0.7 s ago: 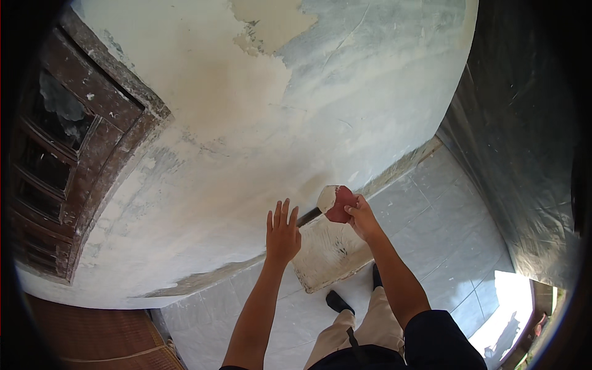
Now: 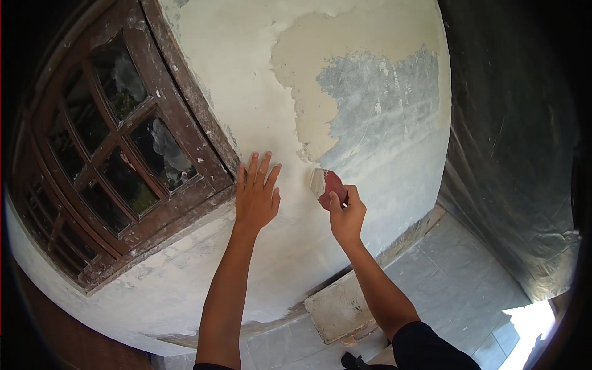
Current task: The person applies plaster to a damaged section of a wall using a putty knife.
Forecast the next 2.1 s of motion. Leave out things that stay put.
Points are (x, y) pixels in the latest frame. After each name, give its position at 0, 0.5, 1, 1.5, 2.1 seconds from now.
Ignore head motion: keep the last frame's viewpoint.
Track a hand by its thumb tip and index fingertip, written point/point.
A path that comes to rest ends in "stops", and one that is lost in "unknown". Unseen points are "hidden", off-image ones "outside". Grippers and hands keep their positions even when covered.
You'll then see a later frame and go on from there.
red putty knife: (327, 188) (300, 173) (295, 172) (308, 180) (308, 135)
left hand: (275, 190)/(277, 166) (268, 131)/(271, 105) (273, 131)/(270, 108) (270, 132)/(268, 110) (280, 135)/(275, 116)
right hand: (332, 196)/(337, 194) (298, 190)/(297, 181) (283, 187)/(285, 187) (324, 189)/(321, 187) (325, 136)/(309, 127)

